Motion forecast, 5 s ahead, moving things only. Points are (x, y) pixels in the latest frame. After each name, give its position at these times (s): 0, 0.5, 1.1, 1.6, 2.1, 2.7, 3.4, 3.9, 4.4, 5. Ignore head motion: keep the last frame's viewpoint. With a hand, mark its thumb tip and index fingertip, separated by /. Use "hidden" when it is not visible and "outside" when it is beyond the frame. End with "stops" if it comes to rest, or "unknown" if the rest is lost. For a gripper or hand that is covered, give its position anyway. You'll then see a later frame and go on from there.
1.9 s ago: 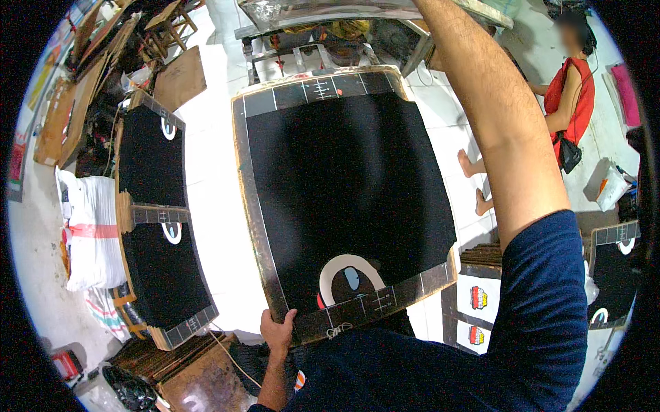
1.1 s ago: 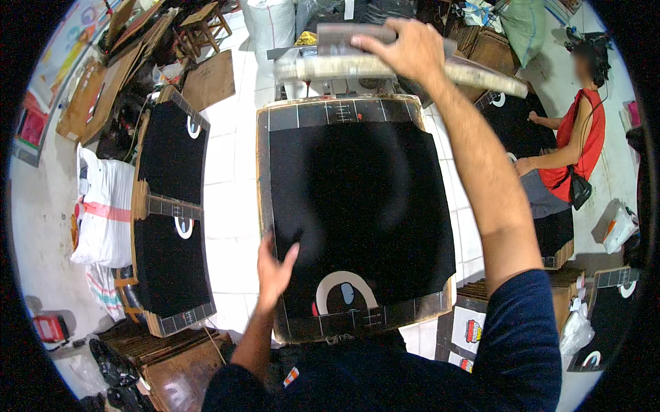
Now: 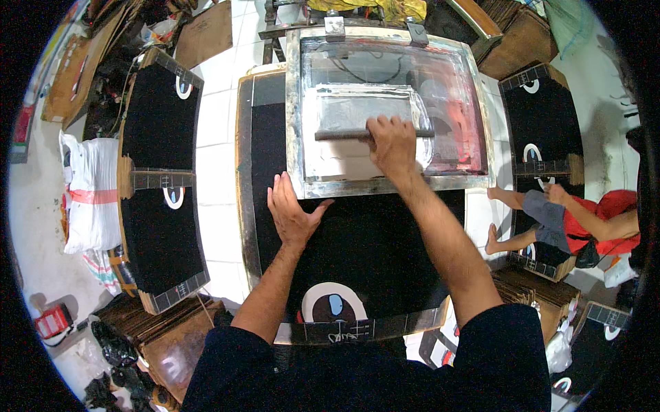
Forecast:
hinged screen printing frame: (384, 108) (385, 111) (390, 112) (387, 112) (383, 111) (397, 81) outside outside outside outside
wooden squeegee: (373, 134) (371, 96) (380, 154) (375, 141) (374, 124) (404, 71) outside outside outside outside
board with black printed fabric: hidden hidden hidden hidden hidden hidden (287, 242) (288, 225) (241, 193) (265, 215)
left hand: (330, 202)/(285, 174) (327, 203)/(286, 175) (326, 195)/(281, 169) (325, 197)/(281, 174) (324, 197)/(281, 174) (306, 127)/(231, 89) (292, 302)/(294, 304) (284, 305)/(281, 299) (205, 255)/(205, 255) (387, 342)/(392, 333)
right hand: (371, 139)/(372, 126) (367, 103)/(371, 90) (382, 160)/(379, 148) (380, 144)/(376, 125) (378, 131)/(376, 117) (375, 79)/(424, 49) outside outside outside outside

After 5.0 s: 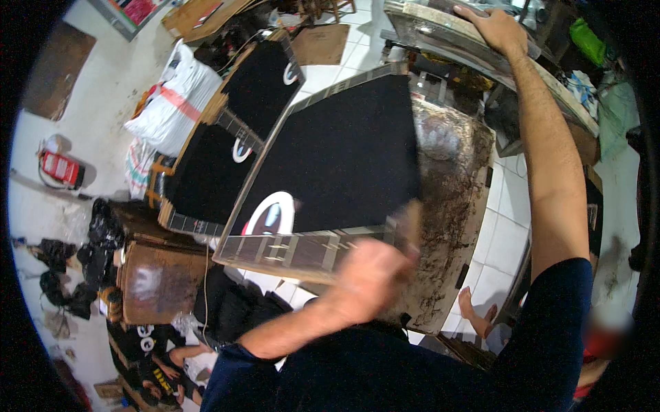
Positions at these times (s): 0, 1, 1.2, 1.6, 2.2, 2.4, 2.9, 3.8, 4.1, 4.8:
hinged screen printing frame: (490, 57) (483, 65) (482, 69) (489, 78) (476, 93) (471, 98) (459, 111) (441, 139) stops
wooden squeegee: (480, 12) hidden hidden hidden hidden hidden (450, 111) (434, 125) (432, 138) (425, 168)
board with black printed fabric: (330, 170) (397, 197) (413, 218) (385, 217) (388, 214) (391, 212) (393, 196) stops
left hand: (396, 269)/(405, 255) (270, 237)/(273, 248) (286, 238)/(289, 249) (281, 263)/(266, 256) (289, 255)/(271, 240) (290, 256)/(269, 241) (348, 116)/(368, 123) (381, 189)/(360, 152) stops
right hand: (459, 11)/(494, 25) (458, 28)/(491, 36) (458, 29)/(490, 36) (460, 20)/(497, 33) (463, 4)/(493, 9) outside (434, 113)/(459, 105) (432, 126)/(437, 117) (434, 140)/(434, 132) (427, 174)/(428, 160)

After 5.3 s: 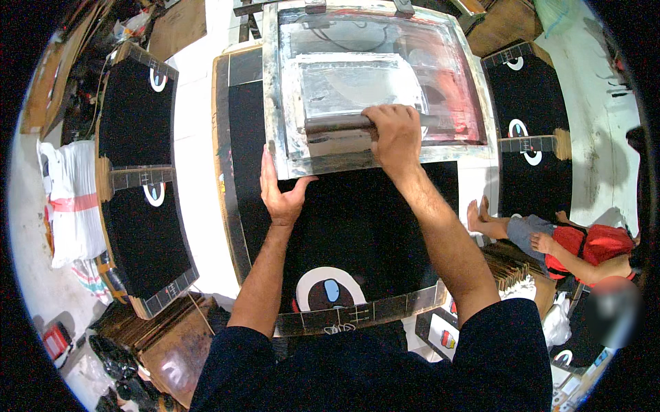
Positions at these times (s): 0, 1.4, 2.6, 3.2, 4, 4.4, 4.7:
hinged screen printing frame: (376, 84) (385, 72) outside outside outside outside (470, 14)
wooden squeegee: (365, 124) (376, 111) hidden outside outside hidden hidden
board with black printed fabric: hidden hidden (273, 220) (193, 199) (286, 186) (338, 178) (348, 195)
left hand: (311, 174)/(266, 149) (310, 148)/(234, 119) (265, 304)/(264, 301) (193, 274)/(181, 267) (227, 311)/(228, 313) (235, 303)/(245, 312) (261, 302)/(252, 304)
right hand: (372, 123)/(367, 111) (366, 119)/(393, 93) unknown

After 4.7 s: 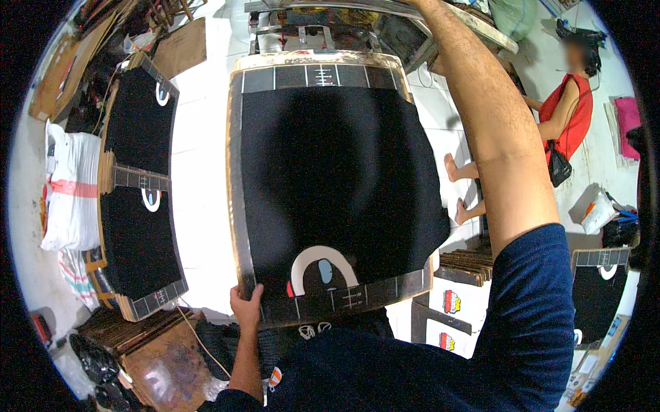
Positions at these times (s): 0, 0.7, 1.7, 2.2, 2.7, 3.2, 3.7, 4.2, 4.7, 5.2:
hinged screen printing frame: (402, 10) (380, 2) (356, 86) (349, 88) (348, 88) (349, 91) (351, 88) (349, 86) (349, 86) (354, 51)
wooden squeegee: hidden hidden (344, 121) (339, 92) (336, 90) (340, 120) (344, 116) (341, 102) (342, 112) (348, 54)
board with black printed fabric: (335, 187) (330, 186) (324, 176) stops
left hand: (254, 284)/(245, 288) (263, 283)/(234, 281) (272, 145)/(264, 158) (304, 169)/(266, 143) (303, 170)/(268, 140) (301, 169)/(265, 141) (301, 161)/(267, 135) (302, 161)/(268, 138) (302, 161)/(269, 139) (303, 87)/(248, 56)
right hand: outside outside (340, 128)/(342, 114) (333, 98)/(336, 85) (340, 94)/(336, 84) (344, 125)/(341, 113) (345, 119)/(345, 107) (342, 108)/(340, 92) (349, 124)/(344, 111) (341, 62)/(373, 45)

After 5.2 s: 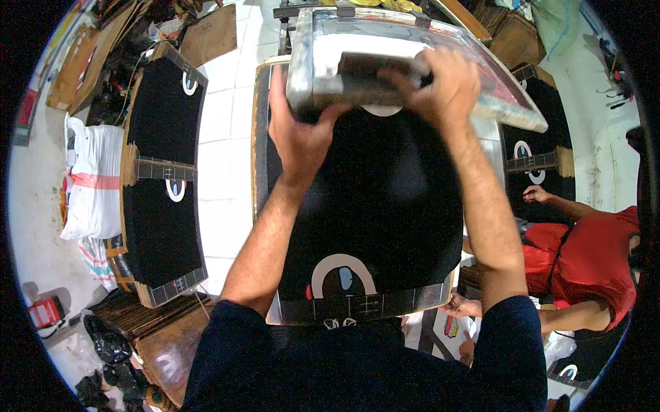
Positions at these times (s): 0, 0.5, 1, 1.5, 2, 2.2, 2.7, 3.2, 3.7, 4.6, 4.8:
hinged screen printing frame: (402, 67) outside outside outside outside outside outside outside (388, 15) (345, 31) (354, 20)
wooden squeegee: (394, 68) outside outside hidden hidden hidden hidden hidden hidden hidden hidden
board with black printed fabric: hidden hidden (288, 215) (258, 197) (231, 175) (292, 199) (289, 184) (288, 170) (358, 212) (347, 204) (346, 206)
left hand: (341, 103)/(278, 66) (285, 266)/(283, 268) (289, 290)/(293, 286) (238, 276)/(236, 270) (213, 271)/(206, 255) (404, 311)/(415, 292) (253, 267)/(238, 264) (254, 270)/(256, 273) (282, 305)/(271, 302) (279, 301)/(261, 301) (281, 304)/(261, 302)
right hand: (386, 77)/(423, 60) outside outside outside outside outside outside outside outside outside outside

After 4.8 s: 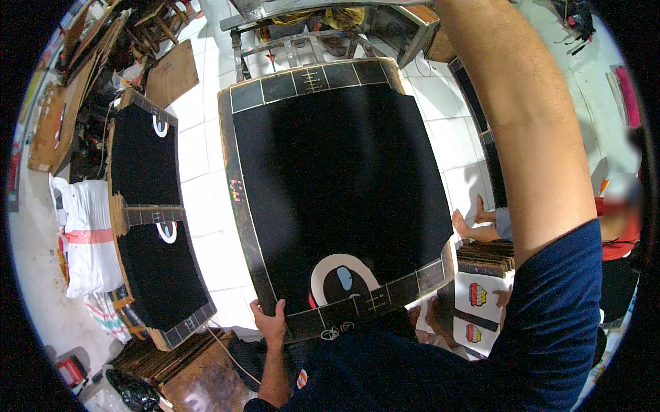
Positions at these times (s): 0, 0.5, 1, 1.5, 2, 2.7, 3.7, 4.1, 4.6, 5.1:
hinged screen printing frame: (320, 4) outside outside outside (378, 39) (349, 85) (342, 88) stops
wooden squeegee: hidden hidden hidden hidden (311, 25) (341, 118) (326, 72) (347, 128) (341, 109) (328, 83)
board with black printed fabric: (335, 194) (337, 190) (337, 194) (295, 186) (333, 181) stops
left hand: (281, 299)/(261, 299) (284, 304)/(264, 305) (281, 302)/(259, 305) (270, 296)/(251, 298) (217, 145)/(230, 136) (314, 178)/(266, 160) (312, 180)/(269, 160) (311, 178)/(266, 155) (308, 171)/(269, 154) (312, 173)/(270, 158)
right hand: outside outside outside outside (274, 51)/(308, 15) (340, 119)/(335, 113) (322, 77)/(325, 66) (353, 143)/(345, 124) (345, 114)/(341, 100) (331, 90)/(327, 73)

